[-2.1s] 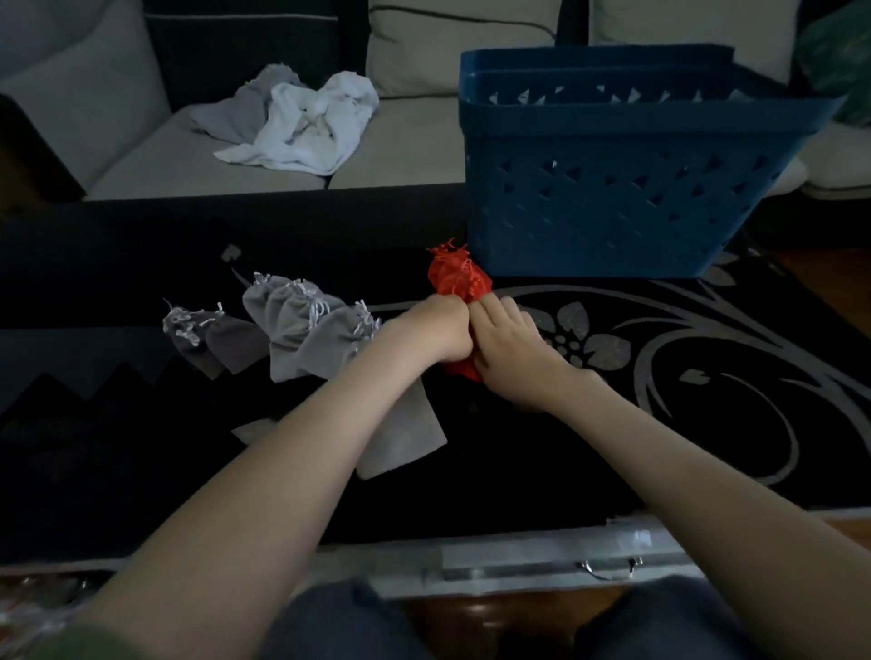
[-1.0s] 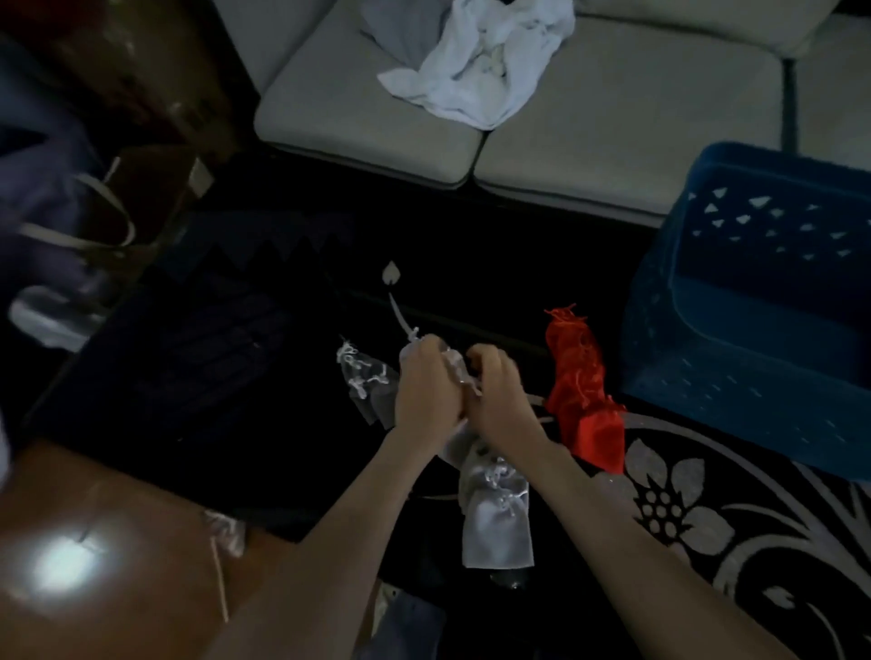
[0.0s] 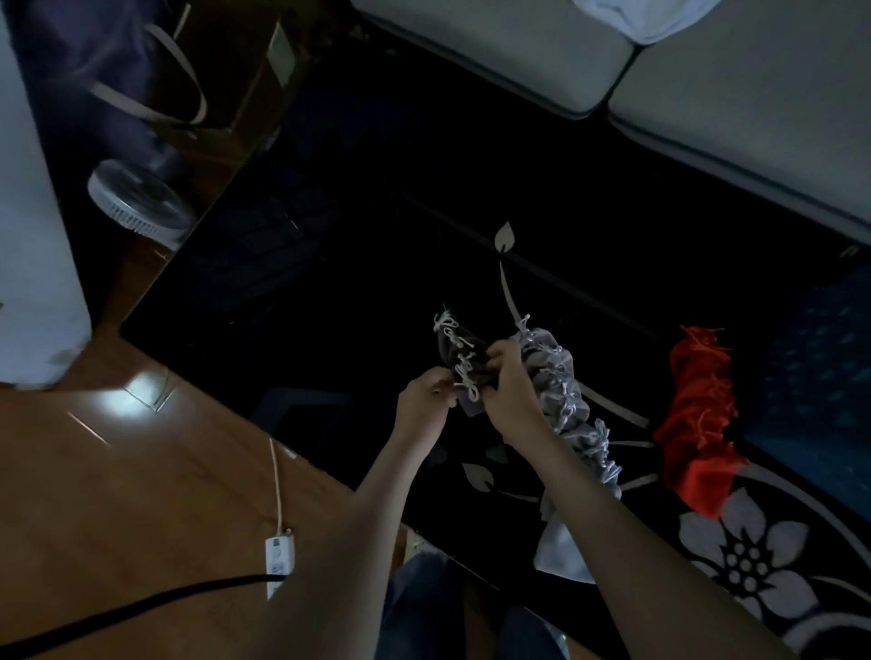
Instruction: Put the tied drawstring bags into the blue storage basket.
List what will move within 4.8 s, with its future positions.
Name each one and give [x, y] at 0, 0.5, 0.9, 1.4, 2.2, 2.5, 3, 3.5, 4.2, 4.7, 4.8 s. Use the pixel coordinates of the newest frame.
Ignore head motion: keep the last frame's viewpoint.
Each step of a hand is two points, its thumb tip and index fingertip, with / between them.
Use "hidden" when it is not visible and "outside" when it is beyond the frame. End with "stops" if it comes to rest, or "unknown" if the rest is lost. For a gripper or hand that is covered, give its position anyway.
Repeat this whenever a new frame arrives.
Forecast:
dark gray drawstring bags: [463, 362] [459, 356] [482, 353] [629, 372] outside outside [816, 387] [834, 384] stops
left hand: [457, 389]/[467, 392] [436, 346]/[434, 344] [439, 340]/[457, 347] [608, 368]/[623, 357] outside outside [841, 385]/[806, 388] outside [632, 427]/[630, 417] [668, 437]/[657, 438] [666, 441]/[662, 446]
right hand: [481, 385]/[486, 358] [473, 386]/[474, 367] [500, 379]/[500, 340] [645, 412]/[653, 359] outside outside/[857, 399] [817, 398]/[807, 387] outside [756, 495]/[758, 497] [719, 498]/[727, 495] [734, 503]/[739, 501]

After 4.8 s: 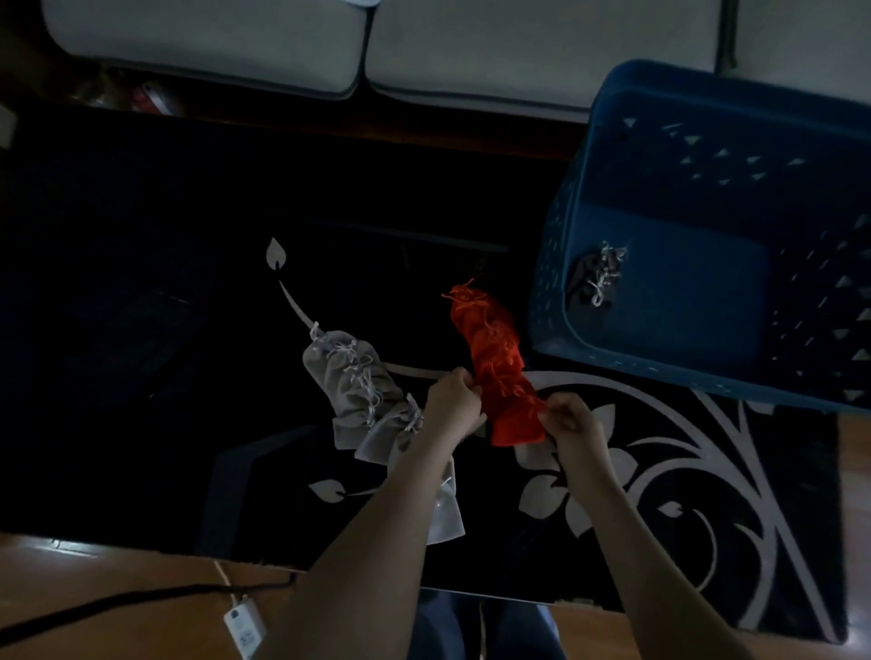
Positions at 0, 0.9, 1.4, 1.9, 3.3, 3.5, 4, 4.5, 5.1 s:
red drawstring bags: [497, 366] [501, 364] [495, 363] [498, 367] [424, 334] [434, 339] [447, 345] [437, 340] [430, 340]
left hand: [477, 385]/[475, 390] [472, 401]/[487, 399] [492, 402]/[476, 385] [489, 385]/[484, 380] [414, 343]/[412, 332] [418, 332]/[412, 325] [452, 361]/[453, 343] [434, 362]/[446, 343] [423, 347]/[431, 340]
right hand: [544, 414]/[542, 413] [537, 397]/[530, 382] [528, 394]/[512, 377] [537, 401]/[527, 385] [480, 351]/[505, 311] [489, 361]/[490, 327] [456, 354]/[444, 340] [437, 355]/[437, 346] [450, 340]/[454, 305]

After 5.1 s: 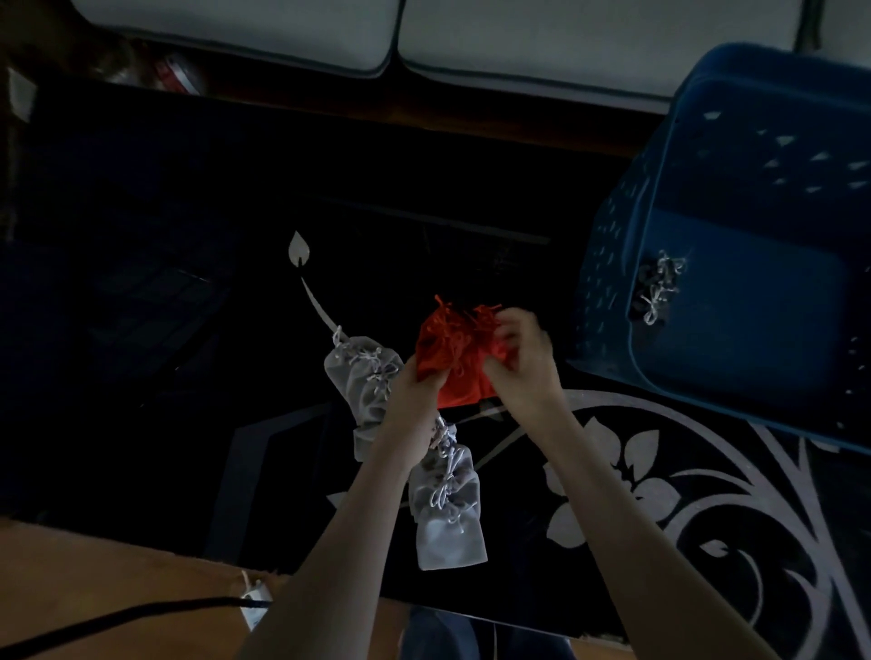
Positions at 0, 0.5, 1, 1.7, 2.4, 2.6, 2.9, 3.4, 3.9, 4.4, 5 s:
red drawstring bags: [461, 354] [445, 365] [518, 388] [861, 283] [747, 322] [728, 324] stops
light gray drawstring bags: [384, 422] [384, 422] [384, 422] [384, 422] [384, 422] [384, 422] [384, 422] [384, 422] [411, 431] [421, 426] [427, 430]
left hand: [454, 361]/[461, 352] [410, 352]/[419, 349] [544, 361]/[539, 347] outside/[845, 253] [718, 290]/[716, 295] [753, 276]/[767, 263] [648, 258]/[666, 252] [357, 448]/[355, 457] [403, 457]/[387, 446] [414, 446]/[396, 423] [423, 462]/[428, 457]
right hand: [483, 355]/[489, 317] [489, 373]/[495, 351] [505, 412]/[555, 337] [833, 328]/[850, 316] [773, 340]/[801, 313] [790, 295]/[799, 274] [678, 256]/[659, 235] [446, 468]/[474, 442] [492, 492]/[496, 498] [479, 493]/[506, 469] [495, 504]/[494, 511]

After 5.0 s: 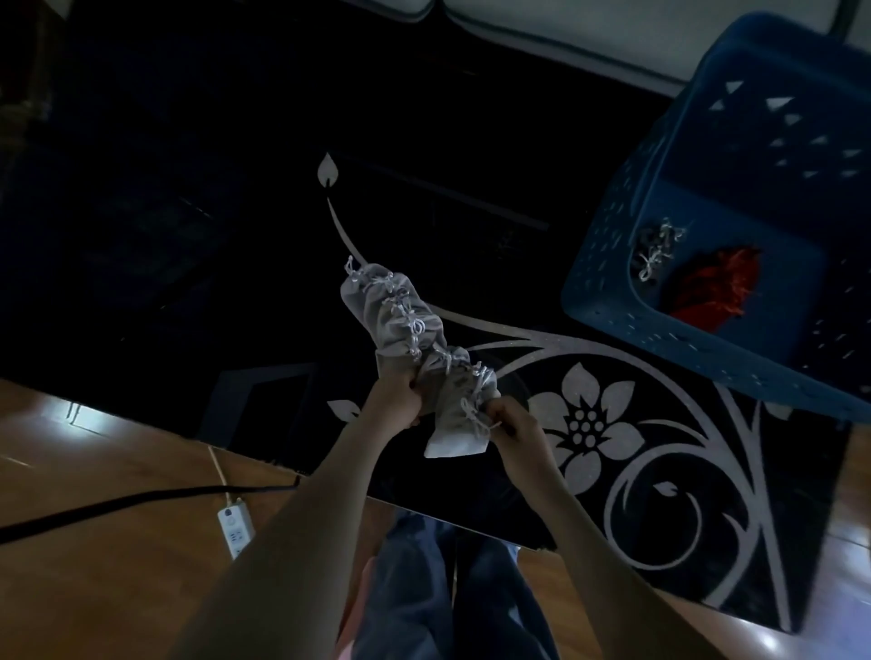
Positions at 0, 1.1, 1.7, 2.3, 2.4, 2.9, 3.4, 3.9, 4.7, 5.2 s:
light gray drawstring bags: [427, 354] [437, 362] [441, 352] [431, 349] [413, 338] [411, 351] [417, 345] [437, 337] [423, 340] [422, 343]
left hand: [419, 383]/[423, 382] [447, 367]/[457, 377] [452, 364]/[466, 375] [457, 379]/[456, 352] [427, 378]/[435, 345] [422, 390]/[428, 365] [436, 377]/[448, 377] [472, 364]/[481, 350] [407, 366]/[405, 341] [406, 344]/[416, 352]
right hand: [481, 423]/[480, 426] [509, 412]/[503, 392] [496, 383]/[486, 359] [502, 421]/[502, 388] [511, 455]/[482, 415] [461, 422]/[440, 413] [451, 411]/[433, 392] [483, 377]/[481, 360] [453, 369]/[444, 369] [457, 359]/[446, 352]

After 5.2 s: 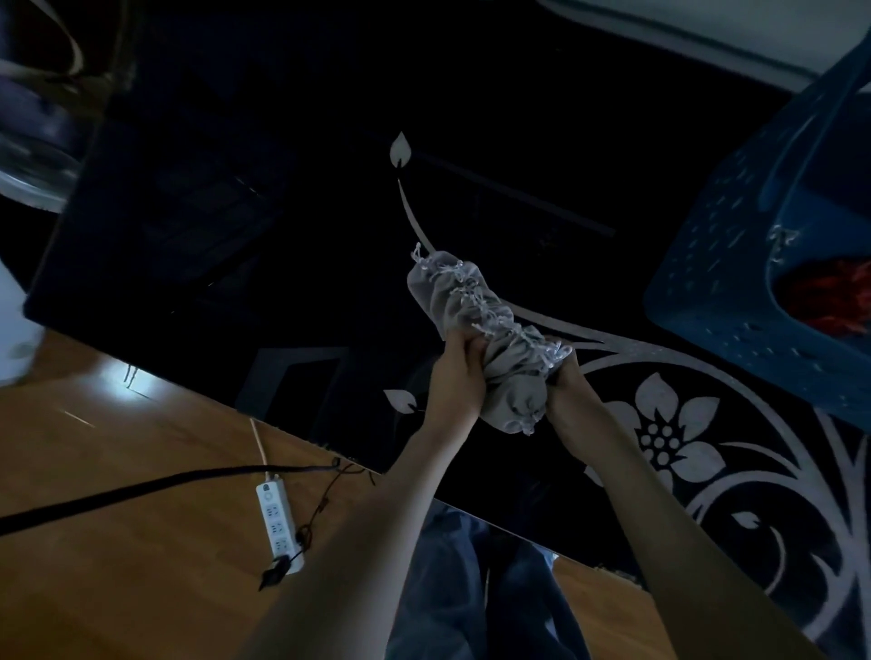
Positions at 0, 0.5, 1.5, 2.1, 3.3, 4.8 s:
light gray drawstring bags: [490, 337] [470, 324] [506, 345] [511, 364] [573, 281] outside
left hand: [476, 338]/[485, 347] [422, 318]/[408, 297] [457, 311]/[470, 322] [479, 313]/[502, 328] [543, 249]/[572, 248] outside
right hand: [528, 358]/[515, 349] [497, 345]/[505, 297] [533, 326]/[511, 326] [535, 350]/[510, 356] [611, 272]/[590, 257] outside

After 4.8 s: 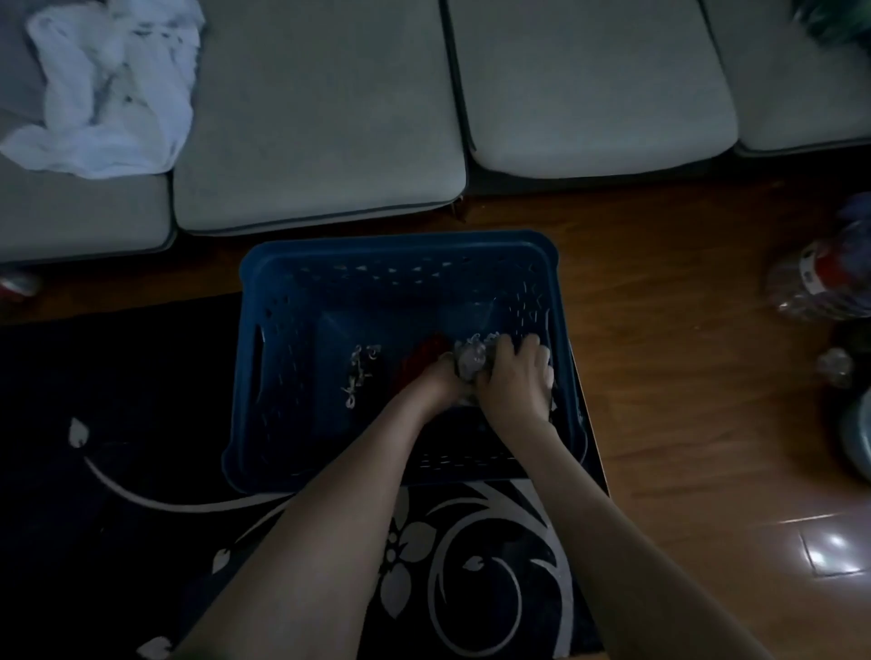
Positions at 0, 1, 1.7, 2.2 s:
light gray drawstring bags: [475, 359] [476, 348] [462, 367] [451, 375]
left hand: [484, 392]/[482, 375] [468, 370]/[482, 357] [450, 406]/[448, 404] [440, 409]/[430, 423]
right hand: [491, 368]/[505, 340] [472, 359]/[492, 330] [452, 399]/[480, 351] [461, 413]/[474, 342]

